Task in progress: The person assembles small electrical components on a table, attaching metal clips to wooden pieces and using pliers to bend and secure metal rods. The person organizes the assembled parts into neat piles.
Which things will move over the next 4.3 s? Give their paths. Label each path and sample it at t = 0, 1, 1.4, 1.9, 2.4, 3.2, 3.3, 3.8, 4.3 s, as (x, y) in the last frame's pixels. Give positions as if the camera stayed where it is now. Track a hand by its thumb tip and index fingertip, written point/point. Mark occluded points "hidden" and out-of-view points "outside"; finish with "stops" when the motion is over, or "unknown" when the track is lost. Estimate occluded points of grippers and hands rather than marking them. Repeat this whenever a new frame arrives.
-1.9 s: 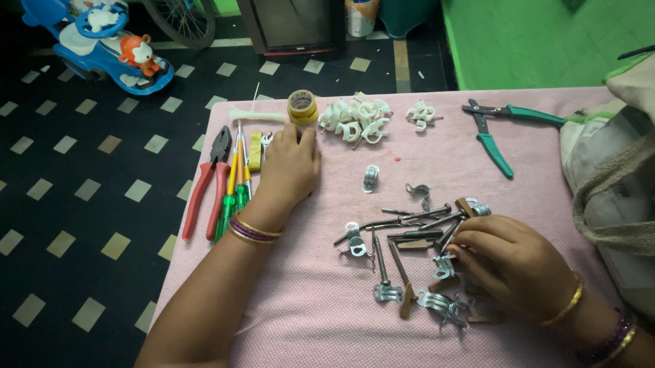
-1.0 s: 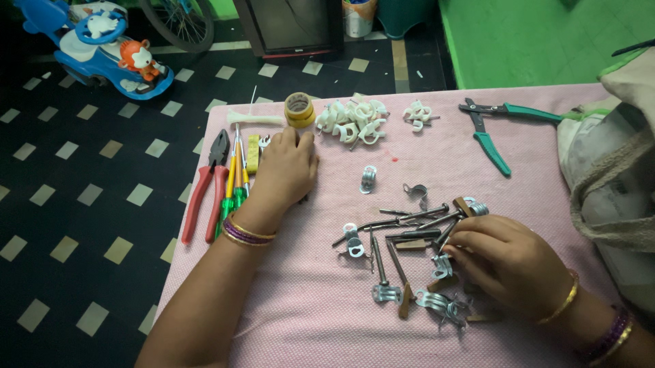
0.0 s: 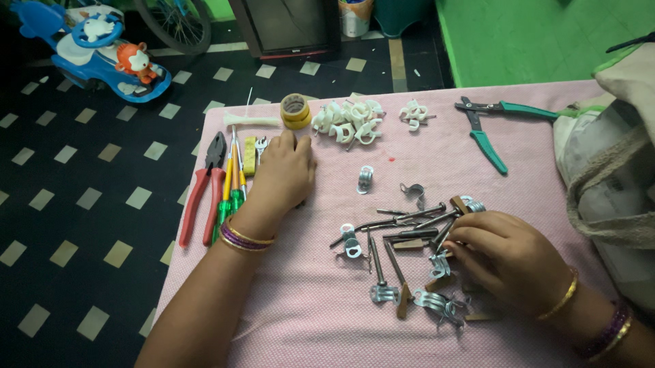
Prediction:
long straight nail: (394, 264) (394, 264) (369, 229) (341, 191) (318, 158) (310, 167) stops
left hand: (313, 161)/(306, 144) (379, 239)/(385, 238) (399, 275)/(398, 276) (398, 241)/(409, 236) (323, 158)/(312, 145) (310, 169)/(301, 152) (309, 167)/(302, 152) (375, 220)/(378, 211) (374, 269)/(381, 273)
right hand: (449, 251)/(452, 235) (459, 229)/(454, 213) (476, 225)/(458, 206) (479, 206)/(467, 198) (470, 215)/(461, 205) (469, 218)/(460, 206) stops

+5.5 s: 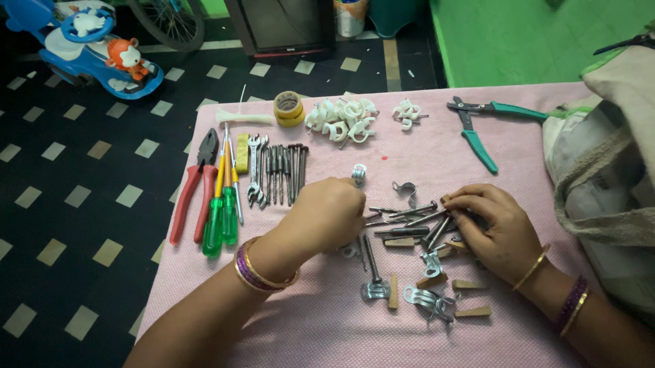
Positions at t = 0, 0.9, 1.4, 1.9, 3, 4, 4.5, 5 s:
red-handled pliers: (202, 174) (202, 174) (202, 174) (202, 174) (202, 174) (211, 186) (215, 180) (185, 168)
long bent dark nail: (368, 217) (304, 161) (310, 165) (309, 165) (344, 146) hidden hidden hidden
left hand: (357, 216)/(352, 215) (304, 151)/(295, 151) (315, 152)/(305, 151) (309, 149)/(301, 132) (331, 124)/(345, 132) (213, 129)/(194, 130) (224, 151)/(204, 159) (190, 134)/(167, 134)

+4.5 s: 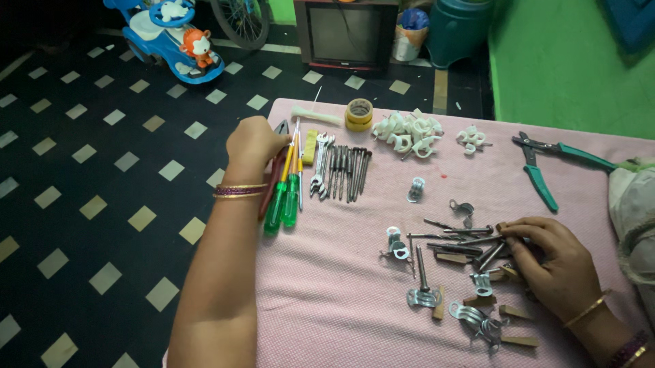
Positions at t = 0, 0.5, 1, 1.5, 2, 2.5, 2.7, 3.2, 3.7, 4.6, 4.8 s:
red-handled pliers: (277, 164) (259, 147) (321, 128) (558, 278) (513, 271) (505, 266) (502, 265) (503, 265) (501, 263) (506, 260) (507, 259)
long bent dark nail: hidden hidden hidden hidden (471, 162) (492, 182) (494, 185) (496, 191) (490, 186) (488, 181) (489, 179)
left hand: (292, 139)/(270, 143) (271, 117)/(250, 113) (308, 83)/(256, 87) (574, 235)/(566, 220) (473, 137)/(488, 137) (483, 167)/(470, 169) (487, 177)/(474, 178) (492, 187)/(478, 187) (484, 184)/(469, 182) (479, 180)/(465, 180) (474, 174)/(467, 173)
right hand: (515, 245)/(509, 229) (515, 244)/(509, 229) (516, 251)/(521, 226) (500, 304)/(519, 270) (512, 323)/(477, 268) (511, 328)/(479, 257) (511, 323)/(483, 254) (511, 310)/(480, 263) (505, 302)/(478, 260) (512, 294)/(484, 257) (508, 292)/(485, 259)

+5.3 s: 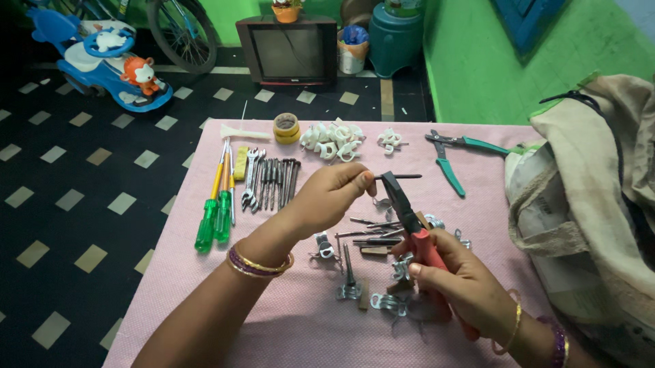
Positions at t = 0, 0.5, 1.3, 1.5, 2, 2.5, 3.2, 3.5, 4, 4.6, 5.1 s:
long bent dark nail: (387, 177) (387, 178) (386, 174) (389, 174) (390, 177) (388, 180) (389, 173) (391, 175) (389, 181) (401, 196) (401, 197)
left hand: (372, 176)/(372, 194) (377, 177)/(364, 191) (376, 177)/(369, 189) (375, 178)/(373, 186) (378, 178)/(375, 201) (382, 183)/(378, 198) (382, 176)/(378, 193) (385, 180)/(383, 200) (384, 192)/(386, 195) (391, 207)/(380, 194) (390, 208)/(377, 191)
right hand: (416, 269)/(405, 247) (419, 265)/(406, 240) (421, 266)/(405, 241) (418, 265)/(412, 243) (419, 272)/(413, 245) (431, 267)/(415, 230) (427, 257)/(416, 226) (431, 263)/(415, 232) (444, 273)/(414, 238) (439, 281)/(404, 232) (433, 285)/(403, 240)

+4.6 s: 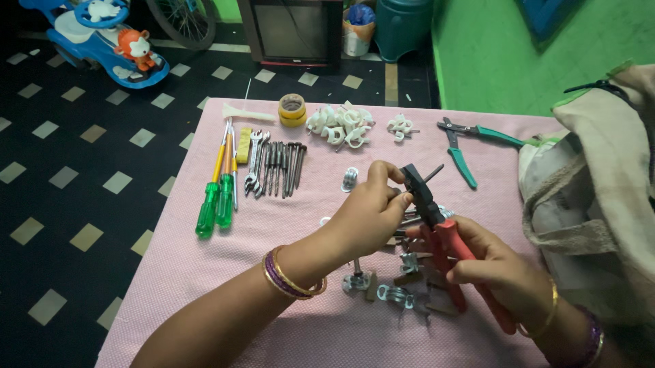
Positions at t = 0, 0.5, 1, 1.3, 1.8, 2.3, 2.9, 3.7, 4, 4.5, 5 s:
red-handled pliers: (439, 229) (436, 232) (436, 232) (437, 232) (436, 234) (437, 237) (449, 235) (460, 248) (457, 248) (443, 242) (457, 233)
long bent dark nail: (419, 185) (419, 186) (420, 187) (419, 188) (417, 191) (419, 193) (425, 192) (432, 212) (428, 211) (418, 183) (409, 158)
left hand: (407, 196)/(396, 182) (406, 197)/(393, 178) (406, 199)/(393, 178) (406, 199)/(393, 179) (405, 201)/(394, 182) (412, 208)/(399, 183) (422, 217)/(407, 169) (442, 223)/(432, 189) (443, 220)/(430, 199) (426, 193)/(415, 187) (392, 162)/(391, 153)
right hand: (457, 275)/(420, 222) (449, 278)/(418, 230) (449, 277)/(417, 231) (448, 274)/(418, 228) (443, 270)/(433, 229) (447, 272)/(422, 241) (460, 279)/(422, 243) (476, 298)/(430, 258) (469, 298)/(427, 255) (467, 292)/(417, 236) (477, 285)/(427, 215)

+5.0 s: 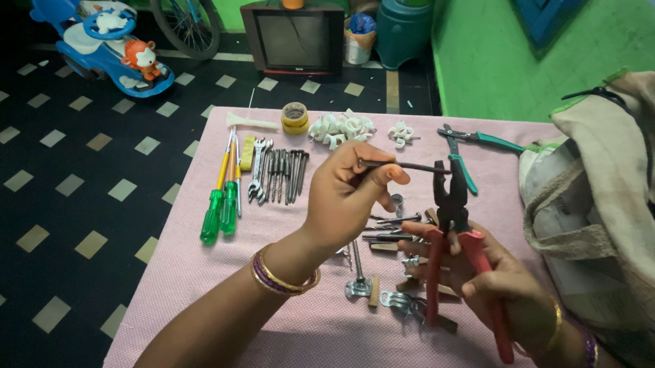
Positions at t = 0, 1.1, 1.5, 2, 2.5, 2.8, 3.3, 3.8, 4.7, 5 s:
red-handled pliers: (454, 239) (426, 244) (270, 193) (185, 147) (189, 159) (186, 164) (195, 165) stops
long bent dark nail: (405, 166) (89, 68) (68, 75) (151, 137) (175, 153) (179, 153) (168, 147) (291, 166) (297, 176) hidden
left hand: (389, 170)/(388, 161) (49, 39)/(71, 42) (28, 47)/(52, 55) (140, 118)/(149, 126) (169, 133)/(179, 145) (172, 133)/(181, 143) (165, 127)/(170, 139) (300, 147)/(284, 141) (304, 164)/(285, 153) (329, 166)/(316, 157)
right hand: (474, 290)/(424, 222) (414, 258)/(410, 246) (253, 205)/(276, 198) (164, 152)/(200, 158) (171, 154)/(204, 158) (173, 155)/(206, 138) (179, 128)/(202, 115) (336, 190)/(354, 187) (446, 240)/(446, 227) (438, 248)/(430, 224)

